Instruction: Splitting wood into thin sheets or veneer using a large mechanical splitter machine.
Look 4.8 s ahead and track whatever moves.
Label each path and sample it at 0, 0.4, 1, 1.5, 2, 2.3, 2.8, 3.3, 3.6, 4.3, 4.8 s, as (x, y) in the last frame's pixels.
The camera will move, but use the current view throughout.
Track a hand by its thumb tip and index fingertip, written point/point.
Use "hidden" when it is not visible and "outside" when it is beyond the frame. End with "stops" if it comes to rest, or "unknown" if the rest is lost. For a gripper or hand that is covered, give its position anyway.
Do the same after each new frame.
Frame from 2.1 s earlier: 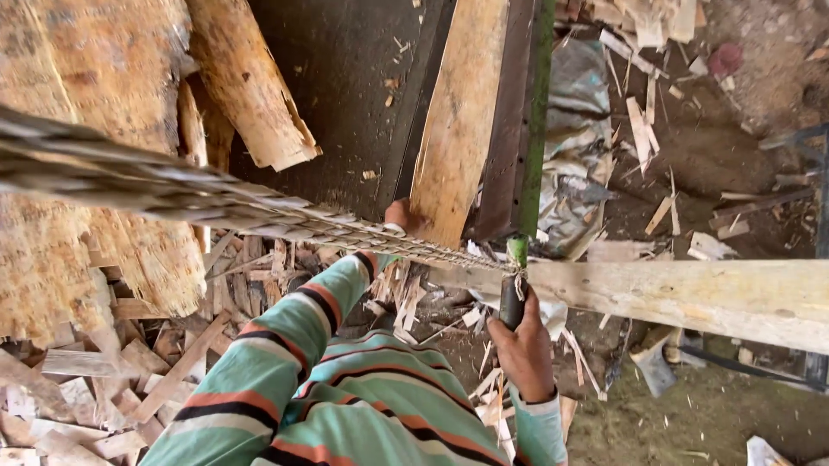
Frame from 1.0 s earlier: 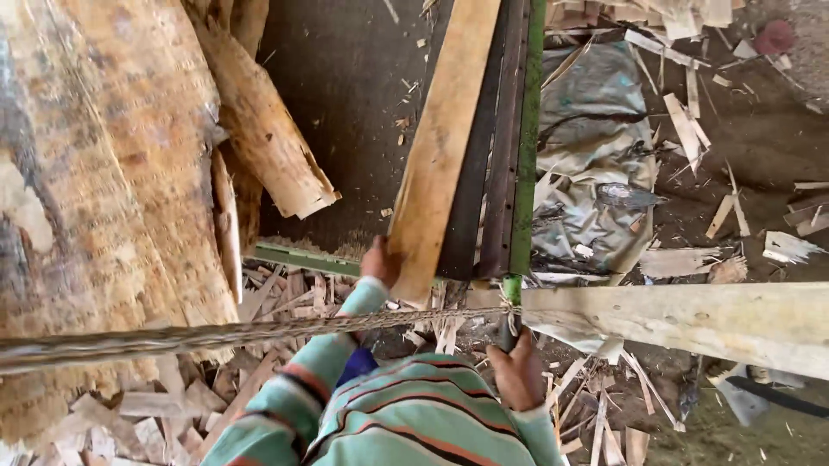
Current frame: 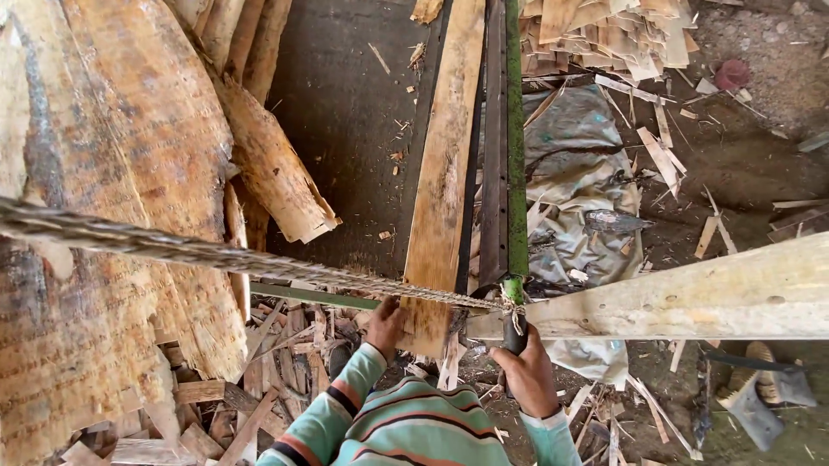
narrow veneer strip: (444, 168) (447, 172) (456, 154) (457, 165) (420, 175) (404, 156) (168, 233) (112, 244) (64, 227) hidden hidden
green cutter blade lever with black handle: (506, 155) (491, 161) (493, 152) (486, 173) (483, 169) (497, 147) (405, 158) stops
left hand: (407, 307)/(399, 295) (429, 303)/(421, 288) (433, 277)/(424, 247) (431, 258)/(425, 228) (389, 302)/(391, 288) (372, 324)/(370, 309) (235, 359)/(231, 342) (198, 354)/(182, 336) (196, 352)/(174, 334) outside (185, 331)/(136, 320)
right hand: (494, 346)/(512, 328) (501, 344)/(516, 317) (495, 344)/(518, 319) (471, 349)/(490, 329) (487, 350)/(507, 328) (507, 360)/(498, 340) (259, 300)/(255, 266) (311, 232)/(311, 232) (360, 275)/(360, 264) (373, 306)/(373, 303) (306, 289)/(309, 278)

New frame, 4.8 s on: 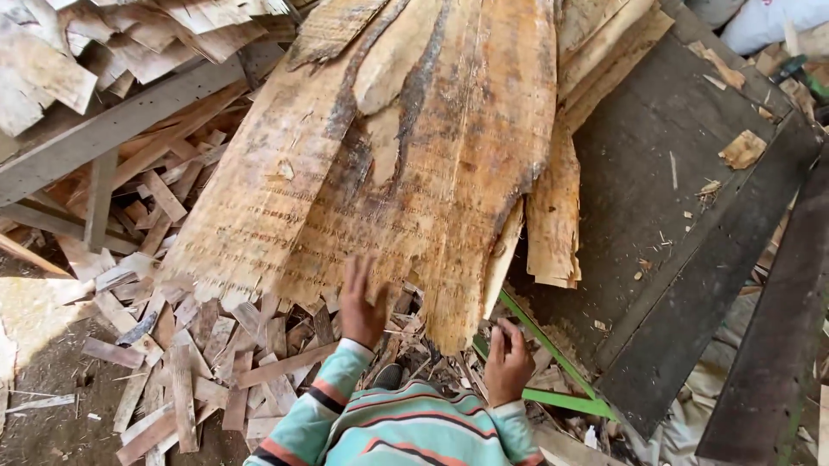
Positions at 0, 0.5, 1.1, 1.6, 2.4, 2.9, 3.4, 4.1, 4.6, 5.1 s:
wide golden veneer sheet: (486, 142) (486, 142) (476, 123) (476, 130) (609, 186) (576, 274) (643, 327) (715, 395) (703, 377) (721, 390)
ragged pale veneer sheet with dark streak: (285, 168) (285, 168) (289, 174) (297, 175) (287, 187) (282, 195) stops
left hand: (391, 289)/(373, 255) (316, 294)/(274, 290) (287, 292)/(258, 283) (315, 276)/(298, 248) (371, 185)/(363, 164) (412, 258)/(419, 233) (488, 386)/(488, 334) (669, 389)/(669, 383) (520, 379)/(526, 381) (525, 439)/(525, 397)
right hand: (495, 330)/(501, 322) (468, 296)/(502, 282) (486, 256)/(488, 254) (494, 282)/(497, 278) (620, 377)/(616, 372) (554, 399)/(560, 397) (592, 442)/(598, 430) outside/(676, 462) (531, 454)/(544, 434) outside

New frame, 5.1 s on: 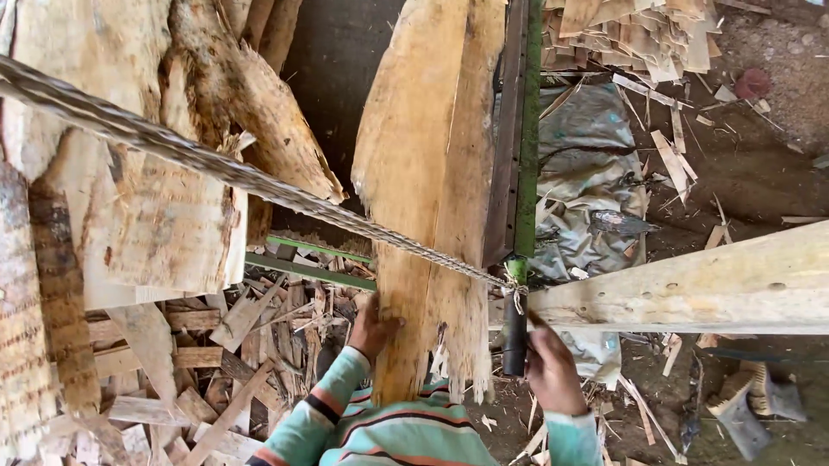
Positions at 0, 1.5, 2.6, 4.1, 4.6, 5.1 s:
wide golden veneer sheet: (431, 181) (443, 142) (413, 160) (415, 146) (424, 164) (431, 149)
left hand: (400, 319)/(388, 288) (415, 218)/(408, 198) (362, 286)/(355, 272) (357, 261)/(366, 264) (373, 252)/(379, 244) (386, 204)/(392, 200)
right hand: (539, 329)/(519, 316) (515, 306)/(528, 293) (426, 292)/(433, 282) (474, 346)/(468, 339) (500, 327)/(508, 312) (498, 315)/(511, 297)

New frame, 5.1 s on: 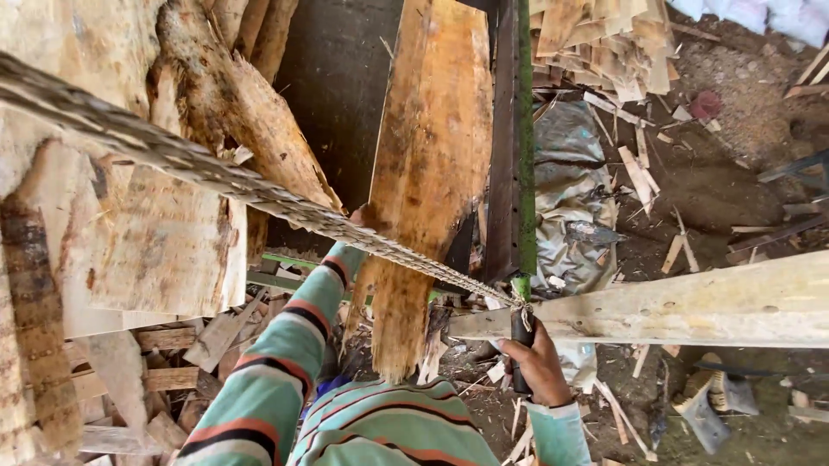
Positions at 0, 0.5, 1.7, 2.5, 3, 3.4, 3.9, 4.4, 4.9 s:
green cutter blade lever with black handle: (514, 149) (510, 145) (501, 162) (526, 164) (516, 176) (517, 172) (510, 178) (555, 170) (492, 165)
wide golden veneer sheet: (429, 168) (437, 171) (426, 169) (366, 122) (257, 197) (265, 165) (269, 152) (297, 155) (226, 159)
left hand: (383, 223)/(388, 218) (389, 218)/(392, 202) (385, 202)/(388, 199) (364, 146)/(353, 142) (346, 226)/(352, 226) (354, 216)/(349, 215) (357, 204)/(355, 209) (366, 200)/(367, 202) (347, 217)/(348, 218)
right hand: (502, 342)/(514, 322) (503, 341)/(515, 318) (481, 337)/(493, 326) (506, 323)/(516, 319) (498, 341)/(510, 333) (507, 329)/(520, 323) (492, 334)/(508, 323) (568, 317)/(579, 313) (481, 344)/(485, 344)

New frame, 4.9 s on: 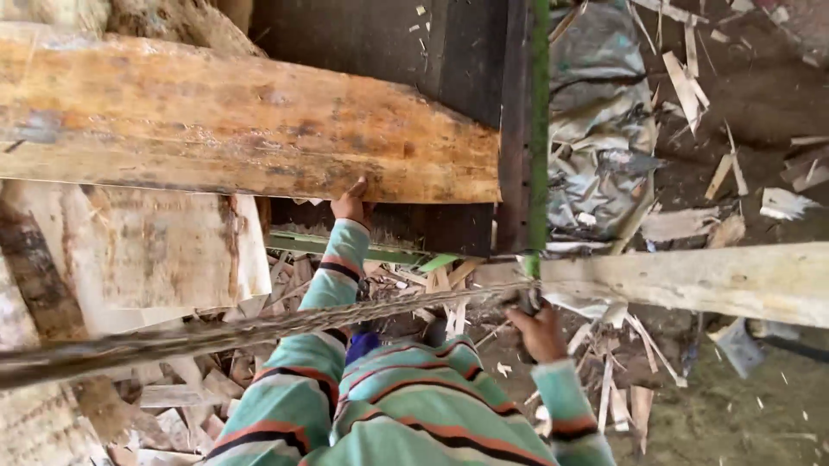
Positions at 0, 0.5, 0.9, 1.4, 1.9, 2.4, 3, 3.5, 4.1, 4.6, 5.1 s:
green cutter blade lever with black handle: (526, 110) (567, 102) (564, 103) (557, 135) (535, 127) (550, 102) (559, 114) (541, 120) (529, 113) (538, 111) (548, 126)
wide golden veneer sheet: (227, 123) (237, 131) (379, 124) (430, 144) (429, 133) (437, 139) (271, 8) (195, 135) (203, 135) (261, 153) (262, 126)
left hand: (364, 177)/(365, 179) (327, 227)/(333, 218) (358, 184)/(370, 179) (359, 229)/(357, 221) (364, 277)/(370, 255) (386, 242)/(380, 233) (170, 86)/(172, 89) (207, 251)/(212, 241) (292, 166)/(305, 168) (324, 206)/(332, 198) (339, 182)/(330, 186)
right hand: (511, 310)/(515, 309) (534, 304)/(543, 310) (527, 305)/(533, 311) (528, 303)/(533, 304) (529, 300)/(534, 301) (533, 299)/(535, 301) (533, 308)/(534, 307) (532, 304)/(532, 302) (526, 306)/(533, 300) (531, 304)/(539, 298) (533, 310)/(546, 301)

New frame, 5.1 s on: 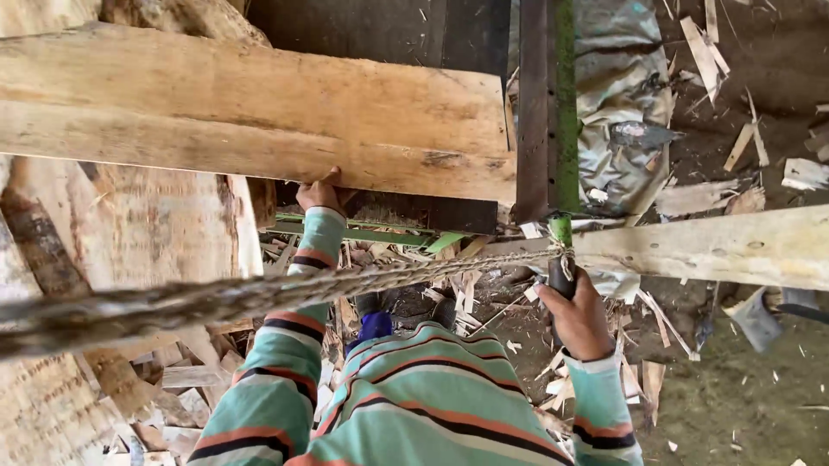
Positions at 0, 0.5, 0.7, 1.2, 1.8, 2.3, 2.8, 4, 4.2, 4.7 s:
green cutter blade lever with black handle: (549, 91) (536, 97) (540, 109) (554, 102) (530, 106) (553, 79) stops
wide golden veneer sheet: (253, 114) (247, 101) (253, 104) (251, 109) (246, 115) (258, 160) (294, 174) (354, 150) (418, 132) (440, 135)
left hand: (335, 168)/(326, 173) (339, 164)/(323, 168) (340, 165)/(324, 171) (340, 167)/(327, 170) (345, 180)/(336, 178) (313, 226)/(319, 225) (319, 232)/(307, 223) (312, 267)/(312, 245) (349, 270)/(352, 259) (392, 265)/(386, 247)
right hand: (539, 288)/(552, 278) (524, 286)/(547, 272) (524, 288)/(546, 274) (557, 298)/(575, 283) (507, 301)/(519, 296) (552, 297)/(541, 293) (485, 280)/(476, 270) (461, 320)/(460, 296) (471, 313)/(471, 292) (520, 309)/(513, 298)

